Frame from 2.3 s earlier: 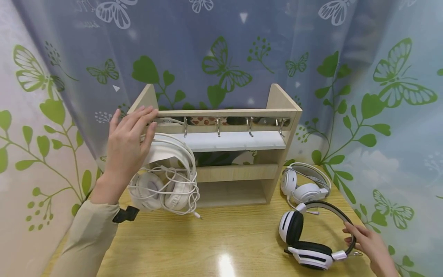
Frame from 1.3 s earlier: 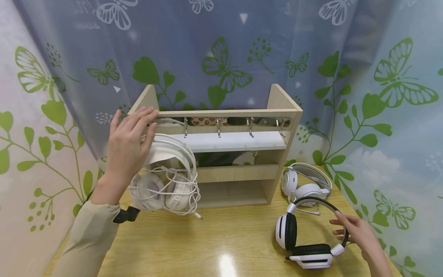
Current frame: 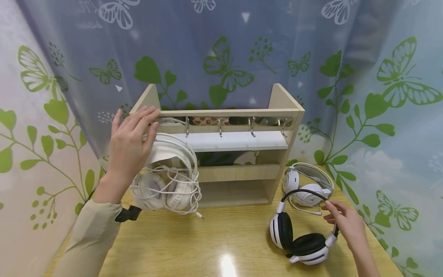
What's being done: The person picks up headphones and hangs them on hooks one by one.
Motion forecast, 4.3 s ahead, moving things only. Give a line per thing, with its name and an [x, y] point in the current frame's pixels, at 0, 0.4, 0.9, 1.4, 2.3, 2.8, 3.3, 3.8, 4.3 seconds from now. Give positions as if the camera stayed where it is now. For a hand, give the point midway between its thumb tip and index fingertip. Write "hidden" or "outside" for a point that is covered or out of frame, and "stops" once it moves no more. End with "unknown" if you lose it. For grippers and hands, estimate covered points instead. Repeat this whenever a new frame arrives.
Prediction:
black and white headset: [303, 229] [300, 227] [299, 226] [298, 226] [294, 223] [289, 220] [287, 217] [284, 212] [280, 207]
right hand: [319, 197] [317, 195] [314, 194] [315, 194] [310, 190] [304, 188] [303, 184] [300, 179] [296, 175]

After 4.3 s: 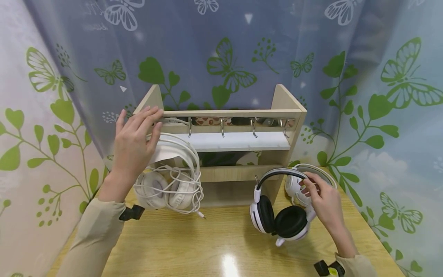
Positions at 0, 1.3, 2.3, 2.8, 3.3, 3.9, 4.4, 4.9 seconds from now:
black and white headset: [282, 208] [271, 197] [261, 189] [257, 186] [253, 183] [248, 182] [245, 181] [240, 179]
right hand: [299, 175] [288, 163] [279, 154] [275, 151] [271, 148] [265, 145] [261, 144] [256, 142]

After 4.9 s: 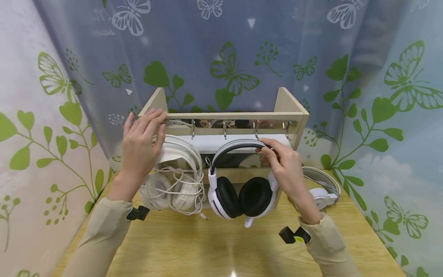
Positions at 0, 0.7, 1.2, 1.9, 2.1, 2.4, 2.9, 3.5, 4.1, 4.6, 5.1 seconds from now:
black and white headset: [242, 181] [237, 178] [236, 177] [234, 172] [234, 172] [234, 171] [232, 171] stops
right hand: [258, 144] [251, 141] [251, 140] [249, 140] [248, 140] [246, 141] [244, 140] [243, 138] [244, 138] [247, 140] [255, 146]

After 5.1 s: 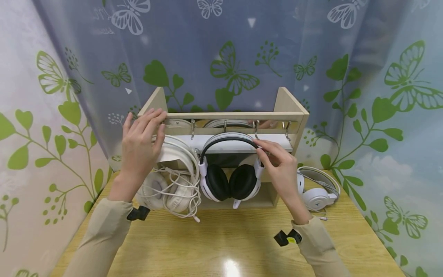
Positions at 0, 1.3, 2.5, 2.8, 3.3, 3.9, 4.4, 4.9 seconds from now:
right hand: [255, 146] [290, 154] [300, 178] [302, 182] [302, 188] [301, 192] [304, 195] [303, 201]

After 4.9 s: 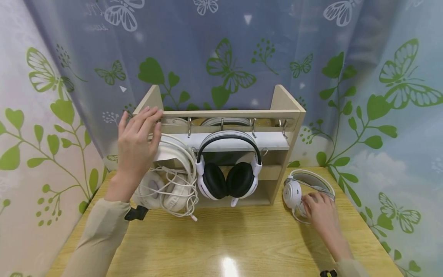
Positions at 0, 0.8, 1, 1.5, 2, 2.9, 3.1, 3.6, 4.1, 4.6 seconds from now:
white headset with gray cable: [308, 193] [306, 199] [306, 201] stops
right hand: [300, 198] [299, 206] [298, 208] [301, 205] [314, 184] [326, 173] [328, 177] [326, 186] [323, 188] [323, 188]

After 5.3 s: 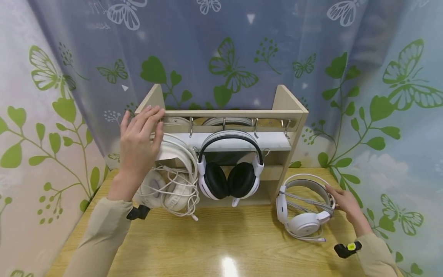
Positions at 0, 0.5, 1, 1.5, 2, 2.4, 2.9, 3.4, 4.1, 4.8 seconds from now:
right hand: [322, 186] [322, 186] [324, 185] [327, 184] [325, 181] [324, 179] [324, 177] [324, 176] [327, 173] [328, 167]

